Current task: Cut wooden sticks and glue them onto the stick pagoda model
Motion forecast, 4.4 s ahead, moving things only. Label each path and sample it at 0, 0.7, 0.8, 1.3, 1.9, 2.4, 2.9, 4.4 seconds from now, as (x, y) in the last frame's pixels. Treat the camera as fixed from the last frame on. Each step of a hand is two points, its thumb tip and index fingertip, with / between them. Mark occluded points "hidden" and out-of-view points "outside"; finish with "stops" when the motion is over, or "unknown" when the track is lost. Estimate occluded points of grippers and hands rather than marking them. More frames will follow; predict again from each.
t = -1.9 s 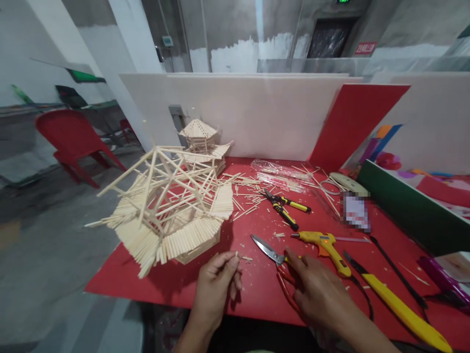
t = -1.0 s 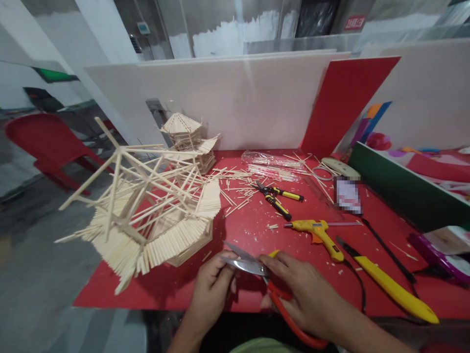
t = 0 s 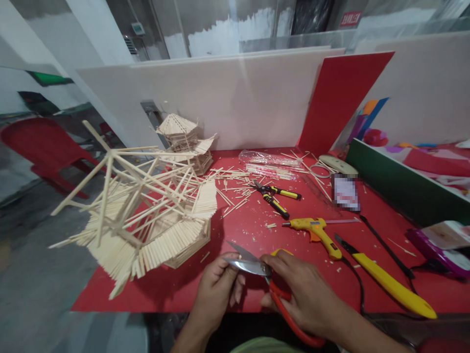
scissors with red and yellow handles: (269, 274) (279, 275) (272, 261) (265, 252) stops
yellow utility knife: (385, 279) (385, 279) (385, 279) (385, 279) (385, 279) (385, 279) (376, 264) (275, 260)
short wooden stick: hidden (239, 263) (234, 263) (234, 242) (239, 232) (246, 223) (258, 228) (239, 283)
left hand: (241, 260)/(241, 264) (238, 261)/(245, 270) (236, 263)/(241, 266) (240, 246)/(236, 249) (247, 239)/(243, 240) (253, 229)/(252, 233) (263, 235)/(262, 241) (239, 291)/(240, 312)
right hand: (264, 299)/(262, 267) (270, 286)/(268, 271) (272, 275)/(270, 260) (285, 227)/(286, 232) (300, 193)/(298, 194) (298, 196)/(295, 197) (389, 280)/(381, 273) (288, 258)/(292, 247)

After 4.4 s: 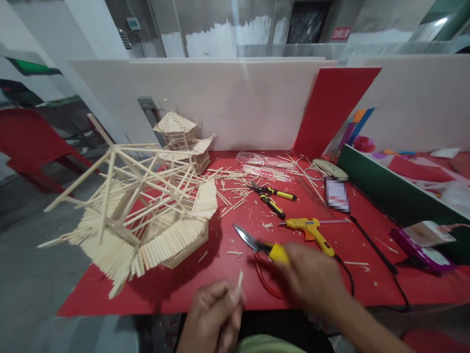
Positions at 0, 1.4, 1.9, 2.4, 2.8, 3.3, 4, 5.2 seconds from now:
yellow utility knife: (280, 255) (264, 287) (245, 291) (245, 298) (245, 302) (278, 244) (263, 290) (252, 293)
short wooden stick: (240, 280) (233, 281) (224, 284) (213, 293) (213, 283) (219, 298) (224, 281) (227, 281)
left hand: (241, 288)/(241, 310) (234, 290)/(234, 314) (222, 296)/(228, 313) (208, 306)/(217, 319) (216, 295)/(221, 303) (222, 302)/(227, 320) (227, 289)/(232, 304) (225, 293)/(228, 321)
right hand: (287, 256)/(289, 246) (262, 298)/(265, 290) (263, 294)/(260, 272) unknown

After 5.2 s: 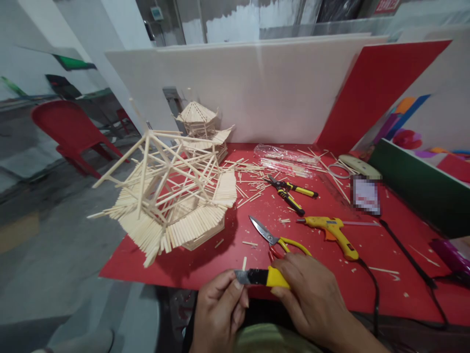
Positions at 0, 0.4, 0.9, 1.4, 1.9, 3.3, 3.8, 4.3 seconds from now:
yellow utility knife: (276, 278) (267, 274) (275, 270) (271, 272) (252, 283) (286, 248) (290, 244) (284, 231)
short wooden stick: (244, 266) (236, 259) (242, 259) (238, 259) (229, 271) hidden hidden (271, 246)
left hand: (243, 276)/(244, 301) (236, 270)/(236, 288) (239, 270)/(241, 282) (237, 269)/(238, 282) (231, 275)/(236, 286) (269, 231)/(270, 240) (274, 225)/(270, 246) (276, 248)/(276, 260)
right hand: (276, 287)/(273, 269) (267, 282)/(263, 270) (275, 280)/(272, 269) (270, 281)/(269, 273) (254, 289)/(255, 279) (292, 252)/(284, 242) (296, 253)/(285, 233) (268, 228)/(275, 245)

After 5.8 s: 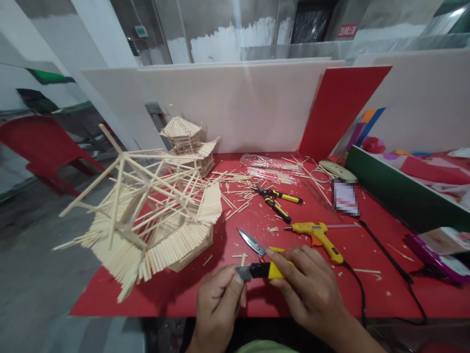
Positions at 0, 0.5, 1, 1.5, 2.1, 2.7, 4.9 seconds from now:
yellow utility knife: (275, 271) (270, 265) (274, 273) (269, 273) (280, 279) (281, 266) (292, 222)
short wooden stick: (243, 262) (241, 254) (245, 261) (243, 259) (249, 270) (236, 260) hidden
left hand: (241, 274)/(243, 307) (240, 266)/(242, 295) (242, 270)/(245, 301) (241, 270)/(244, 298) (243, 279)/(247, 312) (236, 269)/(243, 283) (254, 228)/(252, 236)
right hand: (279, 275)/(270, 252) (270, 273)/(261, 249) (275, 278)/(265, 257) (273, 279)/(262, 256) (283, 284)/(274, 260) (283, 274)/(271, 252) (285, 229)/(279, 216)

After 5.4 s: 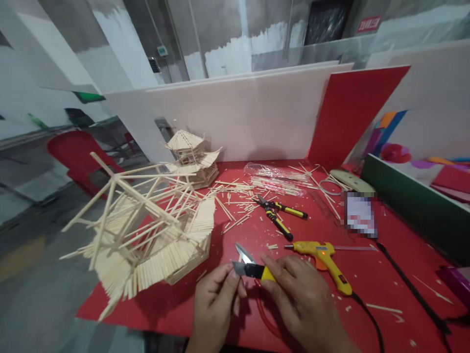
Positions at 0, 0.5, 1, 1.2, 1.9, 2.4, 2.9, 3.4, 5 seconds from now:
yellow utility knife: (268, 275) (253, 291) (257, 287) (242, 307) (251, 266) (245, 249) stops
short wooden stick: (239, 260) (224, 273) (217, 285) (217, 284) (212, 291) (178, 302) (129, 331) (109, 314) hidden
left hand: (239, 268)/(244, 289) (226, 286)/(232, 300) (217, 297)/(224, 312) (215, 295)/(223, 311) (212, 302)/(219, 300) (171, 317)/(190, 324) outside (115, 314)/(82, 302) (124, 309)/(95, 292)
right hand: (268, 283)/(259, 260) (264, 292)/(254, 266) (265, 287)/(259, 263) (244, 315)/(235, 289) (253, 268)/(251, 255) (194, 299)/(191, 292) (139, 328)/(133, 338) (120, 315)/(112, 319) (124, 316)/(118, 320)

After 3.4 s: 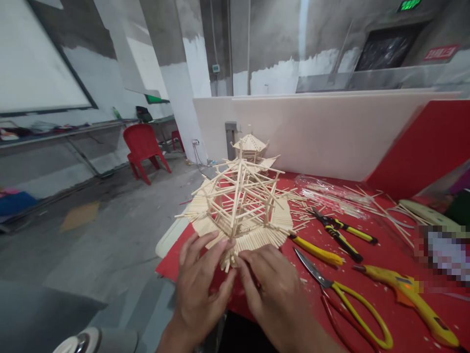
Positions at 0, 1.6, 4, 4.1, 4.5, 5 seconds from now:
yellow hot glue gun: (406, 290) (406, 290) hidden hidden (273, 235) (272, 235)
left hand: (226, 263)/(227, 241) (222, 264)/(220, 239) (226, 263)/(241, 255) (220, 262)/(232, 253) (202, 251)/(207, 244) (213, 249)/(220, 245)

